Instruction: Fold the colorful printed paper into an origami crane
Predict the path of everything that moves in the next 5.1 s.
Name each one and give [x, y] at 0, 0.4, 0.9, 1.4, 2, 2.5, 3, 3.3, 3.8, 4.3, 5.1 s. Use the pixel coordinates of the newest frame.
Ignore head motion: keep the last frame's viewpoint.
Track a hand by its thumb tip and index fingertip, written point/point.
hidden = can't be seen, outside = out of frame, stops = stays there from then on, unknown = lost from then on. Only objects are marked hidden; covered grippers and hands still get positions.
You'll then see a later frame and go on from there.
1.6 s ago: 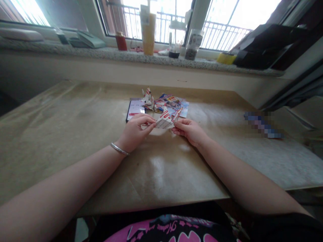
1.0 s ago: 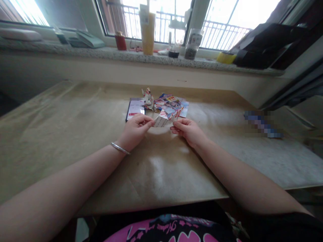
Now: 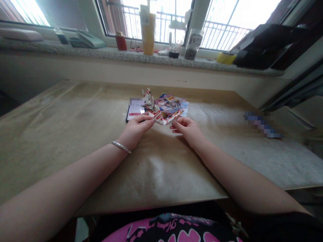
folded colorful printed paper: [166, 118] [165, 119] [165, 119] [167, 121] [166, 125] [164, 125] [164, 128] [164, 126] [164, 126] [165, 126] [168, 128]
left hand: [157, 121]/[155, 120] [160, 123]/[157, 121] [160, 124]/[158, 121] [158, 127]/[159, 125] [159, 129]/[158, 126] [158, 128]/[158, 124] [161, 132]/[162, 122] [160, 130]/[161, 121] [161, 129]/[163, 121] [162, 131]/[164, 122] [159, 131]/[163, 127]
right hand: [171, 122]/[174, 125] [173, 120]/[174, 124] [170, 122]/[173, 125] [177, 127]/[173, 121] [170, 127]/[168, 121] [169, 128]/[169, 122] [169, 128]/[169, 123] [167, 131]/[168, 119] [165, 132]/[164, 119] [165, 132]/[165, 119] [170, 129]/[169, 124]

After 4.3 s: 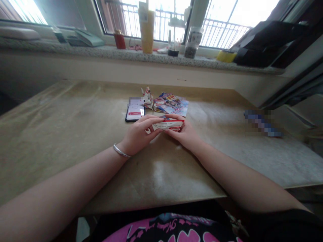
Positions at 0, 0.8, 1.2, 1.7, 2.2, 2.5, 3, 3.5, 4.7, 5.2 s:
left hand: [162, 130]/[163, 121] [159, 130]/[163, 127] [159, 131]/[162, 128] [158, 130]/[162, 128] [158, 130]/[163, 130] [158, 128]/[161, 129] [160, 134]/[165, 134] [160, 131]/[163, 130] [160, 128]/[154, 107] [158, 134]/[163, 127]
right hand: [164, 131]/[165, 118] [170, 128]/[168, 123] [170, 131]/[168, 127] [171, 129]/[169, 128] [173, 127]/[170, 127] [174, 128]/[171, 129] [172, 125]/[170, 125] [172, 125]/[169, 126] [174, 121]/[172, 120] [174, 123]/[173, 120]

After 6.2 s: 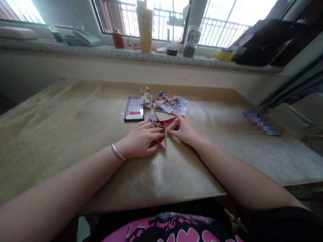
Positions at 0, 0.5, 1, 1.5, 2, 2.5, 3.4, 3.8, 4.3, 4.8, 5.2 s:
folded colorful printed paper: [163, 128] [163, 129] [163, 128] [162, 128] [159, 131] [156, 124] [155, 125] [155, 125] [157, 125] [161, 123] [162, 123]
left hand: [159, 145]/[165, 137] [158, 144]/[166, 138] [161, 144]/[167, 138] [159, 139]/[165, 127] [158, 136]/[162, 111] [158, 130]/[157, 110] [160, 129]/[157, 126] [160, 128]/[157, 125] [161, 130]/[159, 124] [160, 128]/[160, 124] [160, 128]/[159, 125]
right hand: [167, 131]/[169, 114] [169, 132]/[167, 117] [169, 131]/[166, 118] [168, 130]/[167, 127] [167, 128]/[165, 129] [169, 128]/[166, 126] stops

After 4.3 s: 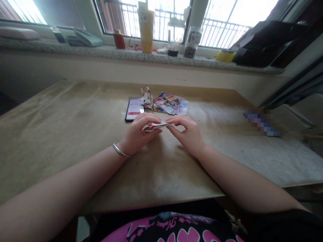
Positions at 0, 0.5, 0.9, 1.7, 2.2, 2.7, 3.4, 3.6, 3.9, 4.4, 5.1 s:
folded colorful printed paper: [157, 126] [162, 124] [162, 124] [164, 124] [163, 127] [164, 126] [163, 127] [163, 127] [163, 126] [163, 124] [165, 115]
left hand: [162, 131]/[160, 125] [161, 128]/[161, 124] [161, 128]/[160, 125] [162, 129]/[160, 129] [162, 131]/[161, 133] [161, 130]/[158, 132] [160, 131]/[157, 134] [160, 131]/[157, 134] [158, 129]/[154, 132] [155, 125]/[154, 125] [157, 125]/[158, 123]
right hand: [168, 127]/[166, 125] [170, 127]/[168, 125] [170, 126]/[168, 127] [167, 129]/[166, 130] [166, 130]/[165, 132] [171, 128]/[170, 130] [170, 129]/[168, 132] [170, 130]/[168, 132] [170, 127]/[168, 129] [173, 127]/[172, 127] [173, 119]/[172, 123]

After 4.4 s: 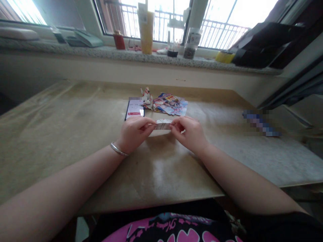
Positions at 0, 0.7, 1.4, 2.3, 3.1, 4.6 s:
folded colorful printed paper: [163, 124] [165, 115] [164, 115] [163, 117] [162, 119] [161, 131]
left hand: [155, 125]/[154, 125] [157, 126]/[158, 124] [154, 123]/[150, 120] [155, 122]/[154, 121] [156, 122]/[153, 114] [160, 140]/[162, 134]
right hand: [172, 128]/[172, 128] [172, 120]/[172, 123] [170, 123]/[171, 124] [172, 124]/[171, 124] [170, 126]/[169, 128] [170, 126]/[171, 126]

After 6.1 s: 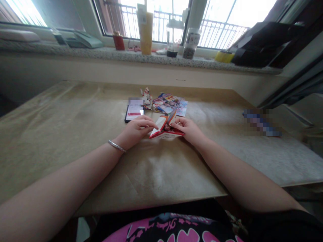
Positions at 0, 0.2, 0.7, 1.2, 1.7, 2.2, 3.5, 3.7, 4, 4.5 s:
folded colorful printed paper: [165, 127] [166, 126] [166, 125] [165, 125] [161, 122] [161, 123] [162, 121] [163, 123] stops
left hand: [155, 127]/[157, 130] [152, 124]/[155, 127] [153, 125]/[157, 120] [154, 124]/[155, 123] [159, 134]/[162, 117] [157, 129]/[158, 121] [155, 126]/[156, 127] [157, 127]/[158, 128] [159, 126]/[159, 125] [162, 128]/[160, 125]
right hand: [169, 124]/[173, 127] [170, 121]/[175, 125] [168, 125]/[173, 127] [172, 124]/[172, 123] [170, 127]/[166, 125] [170, 125]/[169, 122] [169, 126]/[170, 131] [169, 125]/[168, 128] [167, 127]/[164, 127] [164, 128]/[164, 127]

